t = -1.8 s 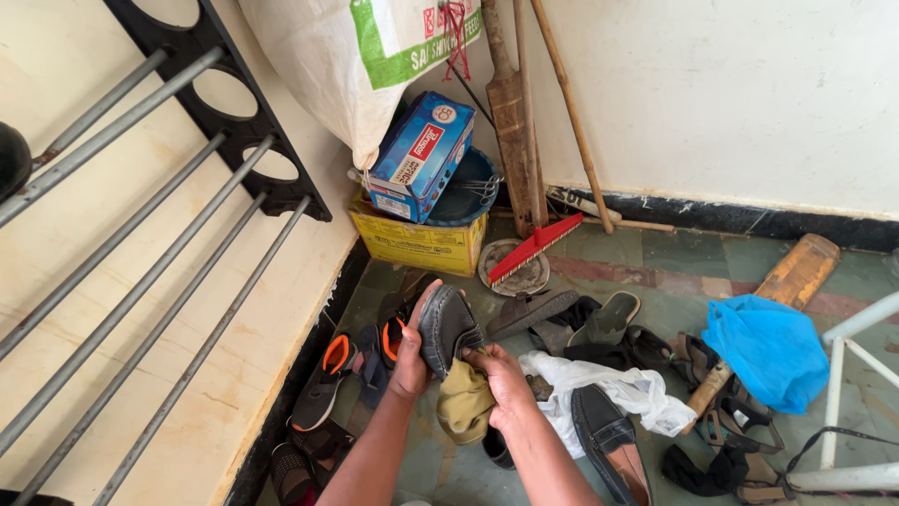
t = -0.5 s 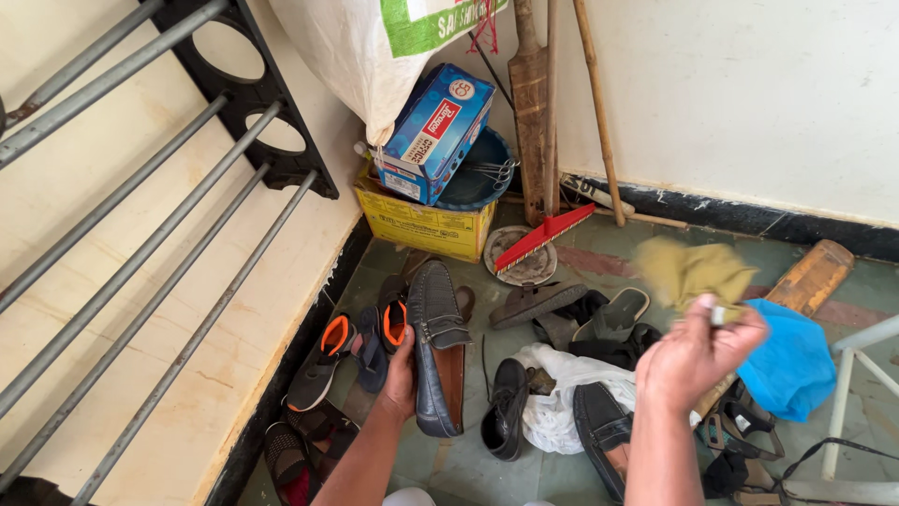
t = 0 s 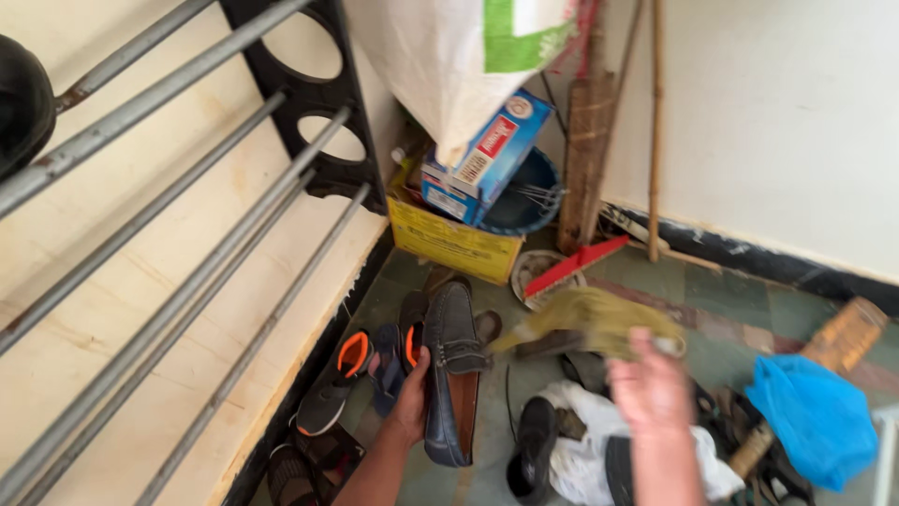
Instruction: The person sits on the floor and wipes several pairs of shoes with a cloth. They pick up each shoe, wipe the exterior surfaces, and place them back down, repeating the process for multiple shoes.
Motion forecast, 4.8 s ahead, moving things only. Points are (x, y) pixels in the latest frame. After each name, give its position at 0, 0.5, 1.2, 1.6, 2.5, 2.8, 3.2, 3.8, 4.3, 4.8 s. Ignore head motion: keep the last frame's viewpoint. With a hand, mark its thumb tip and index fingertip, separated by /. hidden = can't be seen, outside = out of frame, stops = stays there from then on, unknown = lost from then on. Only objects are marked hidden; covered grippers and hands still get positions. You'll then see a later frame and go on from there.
black loafer with brown insole: (452, 372) (457, 339) (493, 395) (490, 431) (495, 422) (481, 436) (494, 417) (509, 489) (509, 490) (520, 448)
olive-yellow cloth: (590, 322) (482, 319) (526, 458) (814, 474) outside (509, 469) outside (523, 437) (496, 431) (569, 435)
left hand: (422, 347)/(460, 355) (433, 314)/(458, 320) (498, 378)/(493, 364) (493, 415)/(485, 396) (489, 411)/(460, 391) (483, 415)/(476, 397) (487, 403)/(491, 406) (514, 450)/(520, 435) (489, 435)/(522, 436) (502, 423)/(524, 416)
right hand: (644, 332)/(649, 316) (533, 335)/(526, 310) (538, 481)/(525, 463) (811, 488)/(855, 483) outside outside outside (547, 446)/(539, 436) (557, 438)/(556, 423) (541, 445)/(553, 409)

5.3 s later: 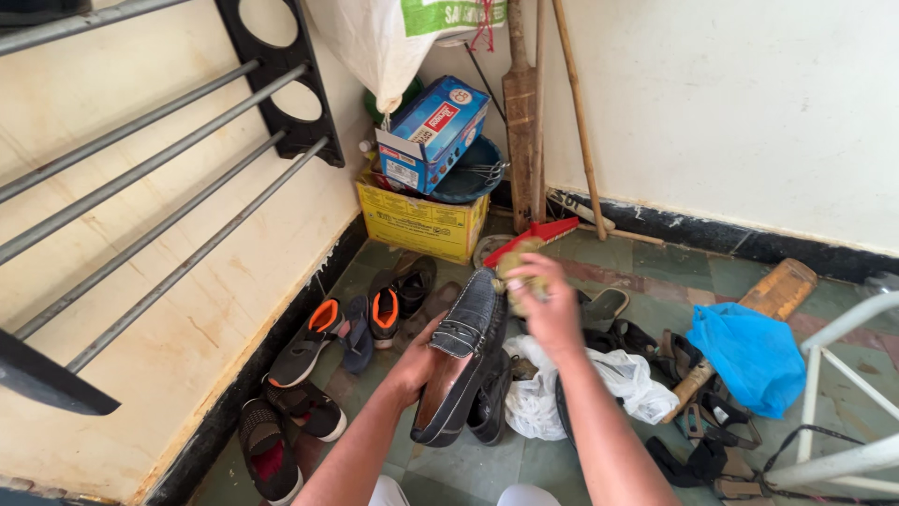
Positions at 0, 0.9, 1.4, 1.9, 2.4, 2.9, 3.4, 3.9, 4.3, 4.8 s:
black loafer with brown insole: (461, 357) (427, 320) (416, 327) (398, 332) (408, 339) (426, 356) (446, 360) (418, 336) (433, 360) (433, 347)
olive-yellow cloth: (521, 270) (432, 402) (466, 359) (481, 381) (467, 459) (485, 366) (497, 395) (492, 450) (476, 319) (456, 334)
left hand: (450, 336)/(452, 312) (416, 316)/(432, 302) (408, 320)/(419, 313) (405, 323)/(417, 311) (423, 340)/(435, 324) (432, 348)/(439, 339) (426, 362)/(432, 330) (394, 341)/(407, 309) (416, 351)/(427, 327) (418, 335)/(414, 314)
right hand: (517, 288)/(515, 277) (468, 410)/(443, 401) (464, 405)/(446, 382) (484, 404)/(475, 392) (489, 432)/(469, 428) (521, 346)/(505, 330) (538, 374)/(511, 358) (503, 411)/(473, 411) (483, 357)/(468, 332) (470, 378)/(460, 361)

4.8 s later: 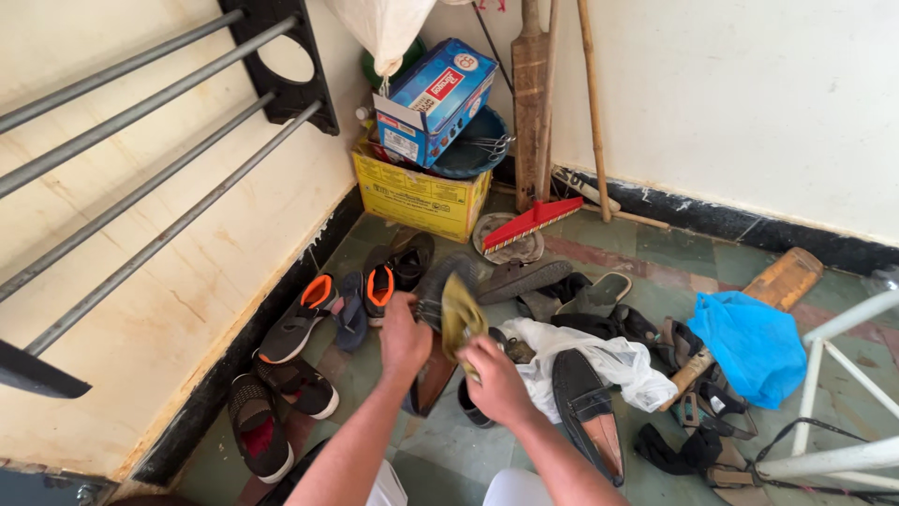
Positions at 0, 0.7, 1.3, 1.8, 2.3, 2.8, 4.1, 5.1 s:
black loafer with brown insole: (438, 335) (465, 342) (415, 377) (404, 392) (424, 403) stops
olive-yellow cloth: (461, 320) (490, 297) (470, 408) (492, 424) (565, 468) (542, 450) (527, 423) (615, 339)
black loafer with brown insole: (587, 413) (587, 413) (587, 413) (587, 413) (593, 410) (577, 386) (566, 380) (524, 375)
left hand: (422, 320)/(418, 298) (433, 336)/(438, 316) (403, 361)/(392, 351) (401, 375)/(393, 358) (433, 364)/(428, 355) (493, 373)/(486, 353) (454, 315)/(450, 299) (476, 339)/(454, 295)
right hand: (474, 367)/(465, 349) (493, 308)/(490, 289) (468, 397)/(463, 386) (497, 399)/(503, 406) (572, 455)/(591, 442) (552, 427)/(557, 424) (551, 376)/(525, 371) (612, 355)/(617, 353)

